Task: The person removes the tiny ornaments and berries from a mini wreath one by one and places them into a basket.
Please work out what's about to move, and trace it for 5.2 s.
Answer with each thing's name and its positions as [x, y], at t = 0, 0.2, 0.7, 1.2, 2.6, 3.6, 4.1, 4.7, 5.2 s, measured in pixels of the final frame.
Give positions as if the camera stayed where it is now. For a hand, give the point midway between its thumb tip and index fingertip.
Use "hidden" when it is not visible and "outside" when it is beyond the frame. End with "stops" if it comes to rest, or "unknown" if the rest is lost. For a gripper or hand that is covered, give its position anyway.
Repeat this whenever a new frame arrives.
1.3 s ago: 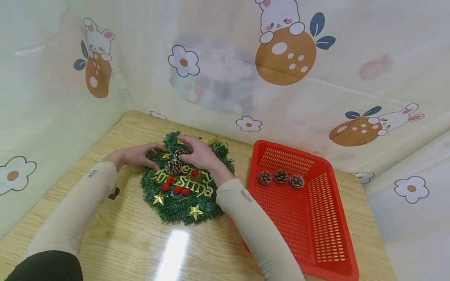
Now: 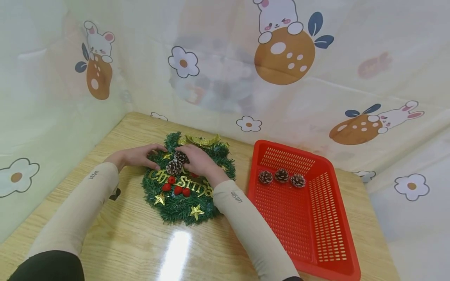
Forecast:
white-tipped pine cone: [180, 158] [180, 157] [187, 149] [200, 140] [271, 164] [263, 193] [262, 197] stops
right hand: [188, 156] [188, 156] [194, 149] [204, 139] [275, 163] [267, 190] [268, 185] [278, 143] [242, 124]

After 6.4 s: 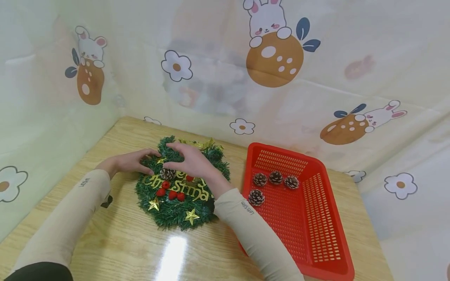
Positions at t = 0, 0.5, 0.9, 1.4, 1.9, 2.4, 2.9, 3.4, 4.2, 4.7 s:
white-tipped pine cone: [167, 173] [168, 170] [169, 170] [169, 170] [168, 173] [168, 172] [174, 159] [188, 149] [247, 141] [272, 150]

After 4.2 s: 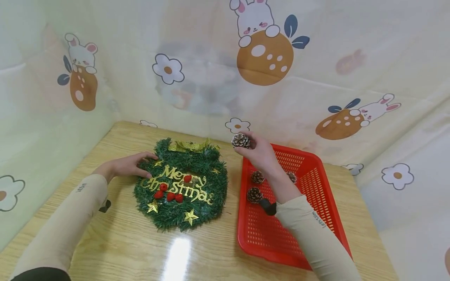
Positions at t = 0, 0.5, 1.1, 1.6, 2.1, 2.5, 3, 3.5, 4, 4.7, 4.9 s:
white-tipped pine cone: [241, 140] [267, 148] [275, 156] [270, 161] [267, 163] [267, 164] [257, 171] stops
right hand: [244, 140] [270, 147] [279, 154] [275, 159] [273, 161] [272, 161] [271, 159] [267, 151] [262, 150] [240, 158] [231, 161]

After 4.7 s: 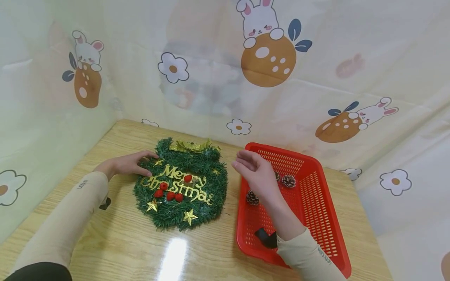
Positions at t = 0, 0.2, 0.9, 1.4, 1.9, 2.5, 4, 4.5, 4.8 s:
right hand: [243, 156] [234, 160] [212, 166] [190, 178] [187, 182] [188, 185] [186, 190] stops

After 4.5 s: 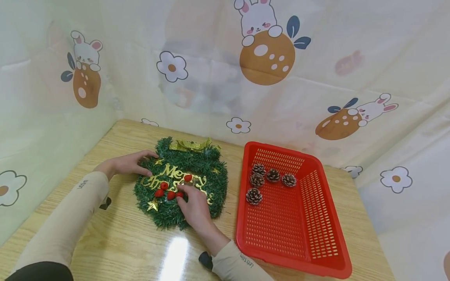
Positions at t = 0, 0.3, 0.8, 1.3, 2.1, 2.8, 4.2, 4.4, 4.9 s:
small red berry: [180, 194] [179, 194] [180, 192] [176, 188] [203, 144] [263, 135] hidden hidden hidden
right hand: [186, 189] [186, 190] [185, 188] [181, 184] [209, 141] [267, 133] [277, 158] [276, 161] [276, 153]

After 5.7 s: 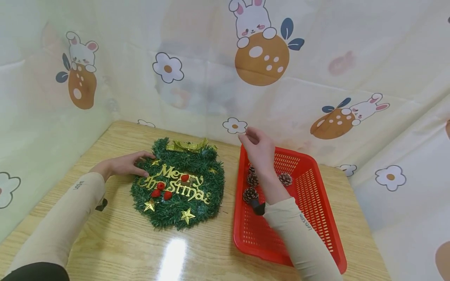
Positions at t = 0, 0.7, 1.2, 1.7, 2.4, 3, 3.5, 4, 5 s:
small red berry: [167, 195] [167, 195] [167, 195] [167, 195] [167, 195] [167, 195] [168, 194] [168, 193] [172, 176]
right hand: [250, 131] [207, 134] [186, 153] [177, 169] [183, 180] [181, 182] [176, 186] [174, 189] [179, 171]

